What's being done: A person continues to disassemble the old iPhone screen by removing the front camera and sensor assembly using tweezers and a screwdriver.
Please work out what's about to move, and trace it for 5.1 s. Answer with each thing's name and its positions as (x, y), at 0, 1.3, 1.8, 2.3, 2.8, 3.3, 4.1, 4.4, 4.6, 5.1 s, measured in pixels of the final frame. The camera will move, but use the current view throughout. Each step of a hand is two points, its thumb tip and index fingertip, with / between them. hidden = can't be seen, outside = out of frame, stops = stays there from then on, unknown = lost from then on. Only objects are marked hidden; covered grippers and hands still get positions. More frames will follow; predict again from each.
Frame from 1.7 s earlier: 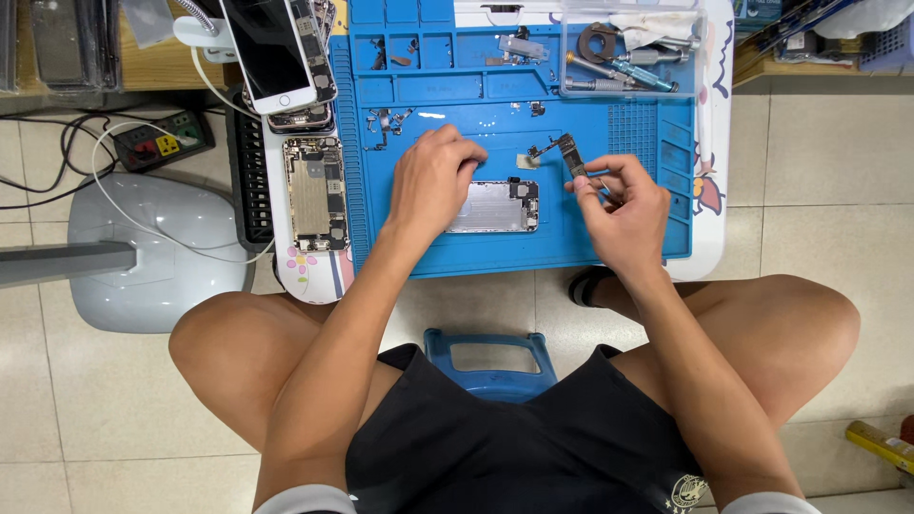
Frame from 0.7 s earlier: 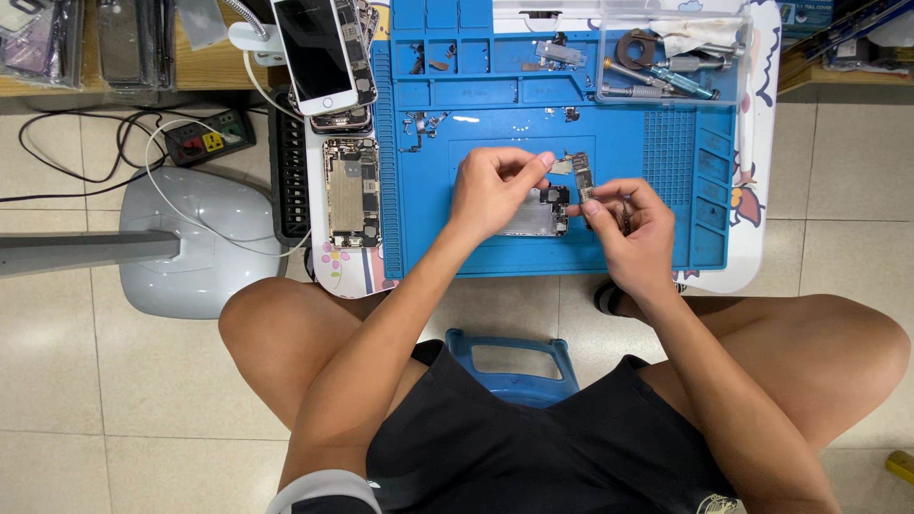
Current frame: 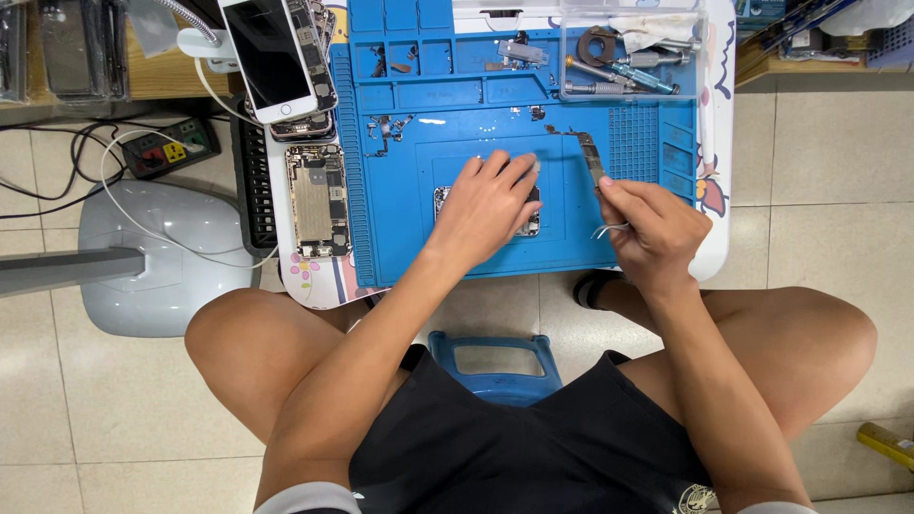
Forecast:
narrow phone logic board: (593, 161) (555, 176) (554, 176) (551, 168) stops
curved black tweezers: (614, 228) (563, 232) (564, 226) (600, 198) (582, 187) (570, 187) (558, 192) (559, 193) (557, 193) (572, 194)
tiny phone camera and sensor part: hidden hidden hidden hidden hidden hidden hidden hidden (375, 123) (515, 194)
left hand: (535, 200)/(533, 175) (543, 192)/(532, 162) (548, 200)/(534, 162) (528, 179)/(527, 162) (364, 146)/(377, 140) (363, 157)/(369, 156) (374, 147)/(375, 140) (358, 143)/(370, 148) (356, 145)/(369, 145) (509, 197)/(520, 196)
right hand: (598, 189)/(594, 182) (569, 216)/(558, 208) (566, 222)/(556, 208) (578, 208)/(576, 189) (570, 181)/(561, 165) (555, 179)/(550, 168) (540, 183)/(538, 174) (544, 188)/(540, 181) (544, 189)/(538, 182) (538, 198)/(537, 186)

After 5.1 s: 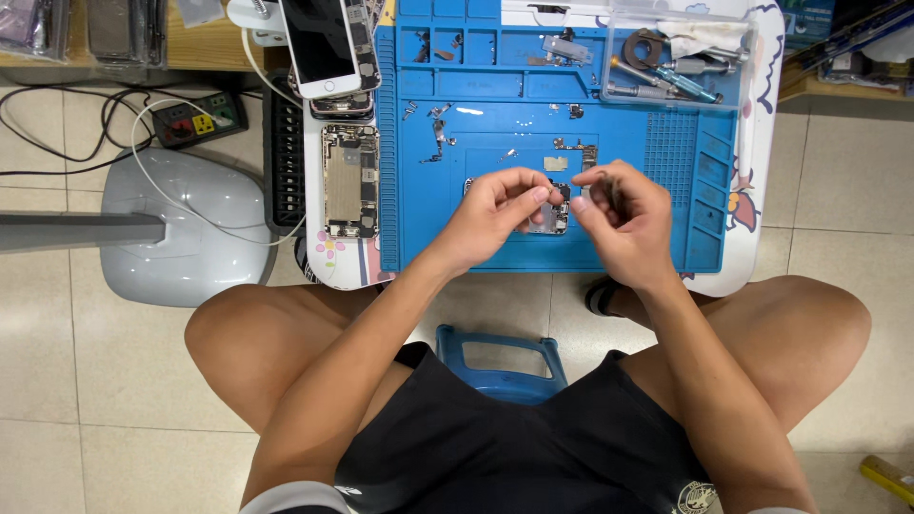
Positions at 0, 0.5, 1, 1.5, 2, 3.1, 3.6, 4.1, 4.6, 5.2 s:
curved black tweezers: (611, 194) (612, 210) (620, 209) (657, 178) (675, 150) (811, 7) (703, 198) (644, 251) (623, 257) (611, 259)
tiny phone camera and sensor part: (551, 190) (563, 195) (573, 198) (577, 186) (579, 182) (554, 156) (578, 189) (591, 219) (589, 221) (584, 226)
white cleaning cloth: (703, 37) (703, 37) (703, 37) (703, 37) (703, 37) (753, 5) (644, 186) (595, 201) (591, 205) (582, 208)
left hand: (546, 192)/(556, 192) (558, 197)/(573, 199) (570, 197)/(583, 205) (577, 195)/(587, 206) (575, 190)/(588, 203) (550, 158)/(567, 170) (572, 192)/(585, 202) (591, 211)/(585, 225) (582, 214)/(587, 232) (585, 226)/(591, 229)
right hand: (575, 196)/(576, 184) (564, 196)/(564, 191) (575, 199)/(574, 195) (675, 156)/(630, 154) (684, 136)/(656, 130) outside (667, 170)/(661, 187) (587, 227)/(599, 229) (591, 220)/(599, 233) (597, 224)/(596, 230)

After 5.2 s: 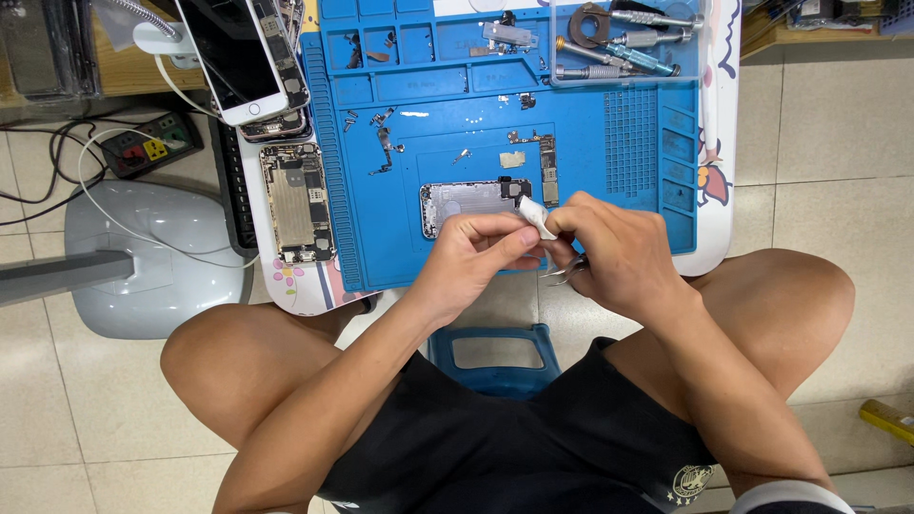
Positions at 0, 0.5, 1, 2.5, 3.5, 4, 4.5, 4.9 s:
curved black tweezers: (573, 266) (565, 268) (560, 274) (646, 257) (595, 246) (593, 253) (590, 245) (582, 224)
tiny phone camera and sensor part: (541, 233) (536, 233) (539, 243) (532, 244) (530, 225) (538, 228) (535, 223) (528, 193)
white cleaning cloth: (536, 216) (531, 219) (534, 233) (575, 251) (661, 203) stops
left hand: (541, 234)/(549, 235) (537, 232)/(545, 229) (537, 245)/(547, 239) (528, 239)/(547, 239) (523, 225)/(537, 219) (531, 225)/(545, 226) (530, 218)/(541, 219) (522, 190)/(538, 192)
right hand: (555, 228)/(553, 237) (557, 224)/(549, 236) (553, 236)/(553, 245) (575, 250)/(585, 246) (591, 237)/(585, 232) (554, 243)/(561, 240) (551, 234)/(556, 234) (541, 208)/(541, 208)

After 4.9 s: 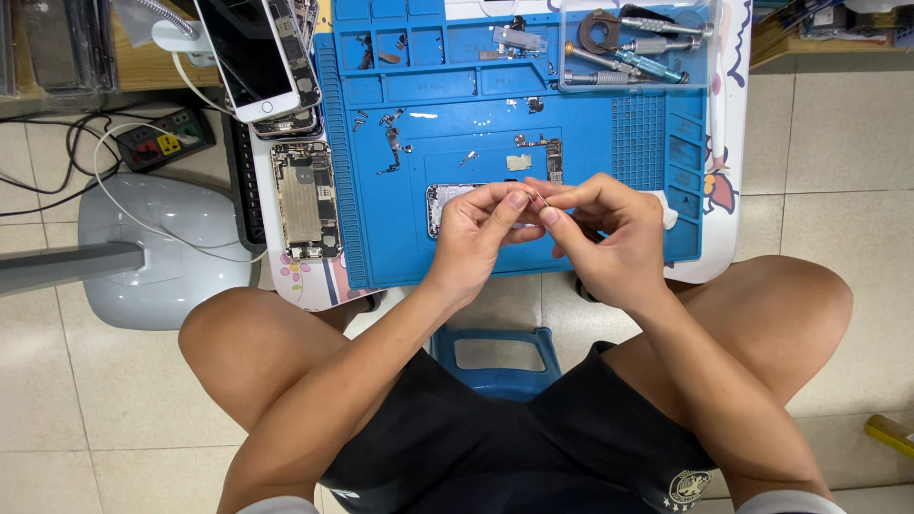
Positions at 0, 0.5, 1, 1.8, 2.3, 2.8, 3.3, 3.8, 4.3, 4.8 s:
curved black tweezers: (583, 227) (578, 220) (578, 218) (577, 221) (577, 221) (577, 220) (639, 173) (641, 204) (624, 220) (630, 214)
tiny phone camera and sensor part: (531, 196) (531, 189) (528, 188) (528, 190) (527, 190) (527, 189) (515, 182) (524, 185) (530, 187) (531, 187)
white cleaning cloth: (663, 210) (663, 210) (663, 210) (663, 210) (663, 210) (663, 210) (663, 210) (663, 210) (612, 196) (612, 194)
left hand: (525, 192)/(540, 194) (525, 187)/(539, 187) (520, 185)/(535, 185) (519, 188)/(535, 188) (520, 188)/(536, 190) (519, 187)/(536, 191) (511, 180)/(528, 185) (518, 186)/(536, 192) (524, 189)/(540, 195) (526, 188)/(539, 195)
right hand: (543, 210)/(543, 210) (542, 202)/(540, 202) (541, 199)/(541, 196) (537, 205)/(538, 203) (538, 205)/(539, 202) (537, 205)/(538, 202) (622, 158)/(614, 153) (629, 199)/(626, 188) (611, 217)/(610, 208) (614, 209)/(611, 209)

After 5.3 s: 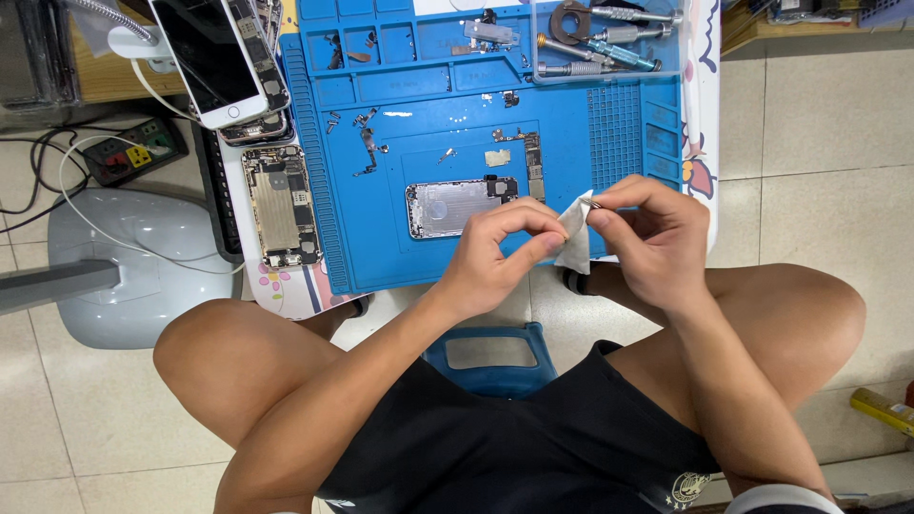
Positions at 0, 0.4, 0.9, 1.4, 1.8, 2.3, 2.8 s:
curved black tweezers: (626, 217) (597, 218) (617, 227) (583, 225) (579, 219) (573, 230) (572, 223)
tiny phone camera and sensor part: (564, 236) (556, 222) (520, 198) (540, 213) (526, 201) (521, 205) (513, 194)
white cleaning cloth: (576, 234) (561, 225) (581, 227) (553, 228) (554, 226) (555, 235) (553, 225)
left hand: (560, 236)/(564, 240) (556, 227)/(562, 227) (517, 197)/(529, 201) (535, 214)/(542, 217) (518, 202)/(530, 202) (518, 204)/(530, 206) (511, 196)/(523, 196)
right hand: (590, 211)/(593, 202) (568, 203)/(568, 203) (583, 214)/(587, 206) (552, 210)/(546, 200) (555, 211)/(560, 199) (547, 224)/(549, 213) (552, 216)/(553, 203)

